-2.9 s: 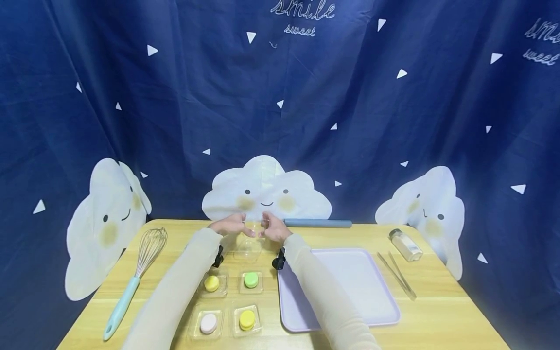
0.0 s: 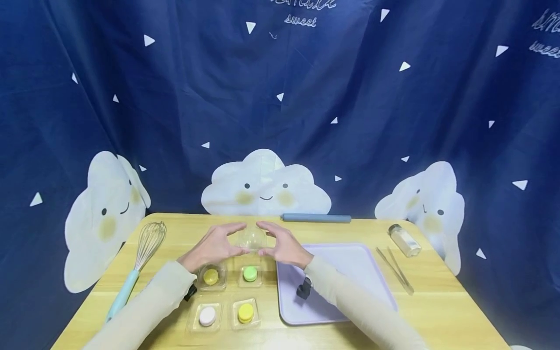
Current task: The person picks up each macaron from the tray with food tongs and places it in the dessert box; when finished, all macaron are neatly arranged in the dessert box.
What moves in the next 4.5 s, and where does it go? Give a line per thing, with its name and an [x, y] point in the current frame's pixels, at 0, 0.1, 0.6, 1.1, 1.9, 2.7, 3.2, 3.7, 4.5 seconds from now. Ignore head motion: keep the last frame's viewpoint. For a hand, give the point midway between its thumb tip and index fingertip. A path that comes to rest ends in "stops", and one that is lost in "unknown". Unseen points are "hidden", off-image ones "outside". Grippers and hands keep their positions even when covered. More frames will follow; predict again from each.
clear plastic dome lid: [252, 238] [252, 242] [252, 267] [250, 271] stops
left hand: [246, 239] [246, 243] [246, 270] [246, 274] [242, 279] [243, 277] [243, 276] [236, 259] [207, 219]
right hand: [255, 240] [255, 243] [255, 269] [254, 271] [252, 274] [252, 273] [252, 273] [252, 261] [232, 215]

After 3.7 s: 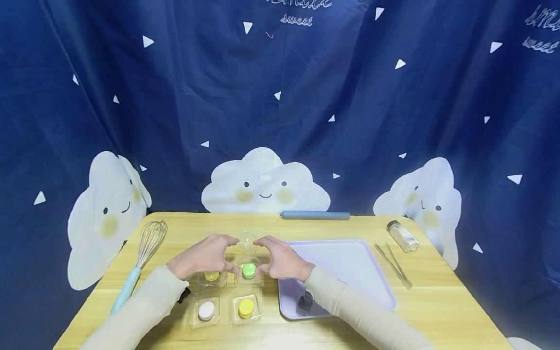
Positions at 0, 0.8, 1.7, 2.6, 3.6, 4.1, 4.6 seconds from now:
clear plastic dome lid: [213, 243] [213, 243] [215, 240] [222, 227] [223, 227] [226, 231] [230, 223]
left hand: [236, 256] [207, 217] [209, 238] [216, 225] [218, 222] [220, 228] [226, 223]
right hand: [252, 258] [231, 213] [220, 237] [222, 223] [232, 225] [230, 231] [227, 223]

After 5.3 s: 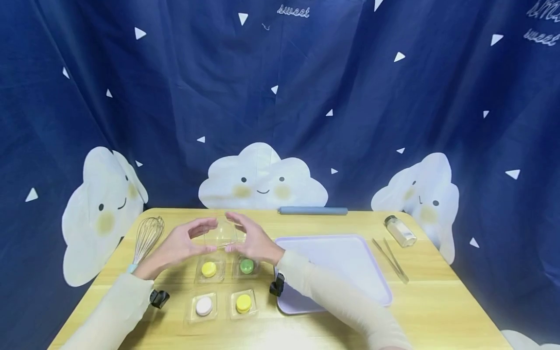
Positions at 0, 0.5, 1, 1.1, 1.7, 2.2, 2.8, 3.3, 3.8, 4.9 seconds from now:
clear plastic dome lid: [221, 234] [215, 261] [206, 292] [204, 297] [203, 304] stops
left hand: [214, 234] [207, 260] [198, 294] [196, 299] [198, 310] [200, 308] [199, 306] [200, 307] [193, 299] [226, 192]
right hand: [223, 230] [214, 259] [207, 292] [205, 297] [204, 306] [205, 305] [206, 306] [208, 303] [210, 279] [252, 190]

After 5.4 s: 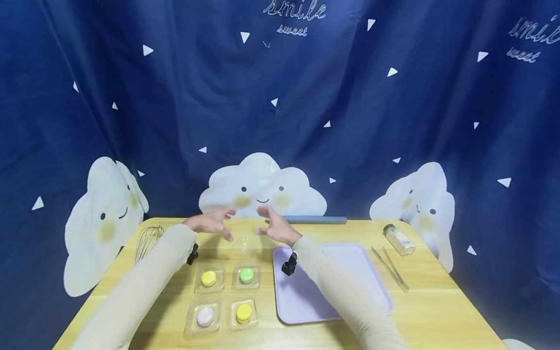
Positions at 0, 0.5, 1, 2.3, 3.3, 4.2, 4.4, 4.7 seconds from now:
clear plastic dome lid: [245, 247] [245, 247] [245, 244] [248, 236] [247, 221] [249, 226] [250, 230] [249, 240]
left hand: [233, 225] [236, 241] [240, 246] [244, 238] [246, 217] [241, 223] [241, 232] [242, 242]
right hand: [255, 220] [249, 240] [248, 241] [250, 237] [255, 219] [249, 224] [254, 225] [254, 239]

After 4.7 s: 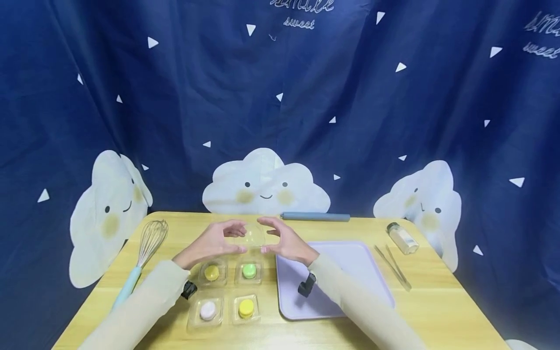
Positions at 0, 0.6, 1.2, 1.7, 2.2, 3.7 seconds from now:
clear plastic dome lid: [252, 236] [251, 261] [247, 297] [247, 303] stops
left hand: [245, 238] [247, 259] [239, 296] [238, 306] stops
right hand: [256, 235] [252, 260] [248, 294] [247, 302] stops

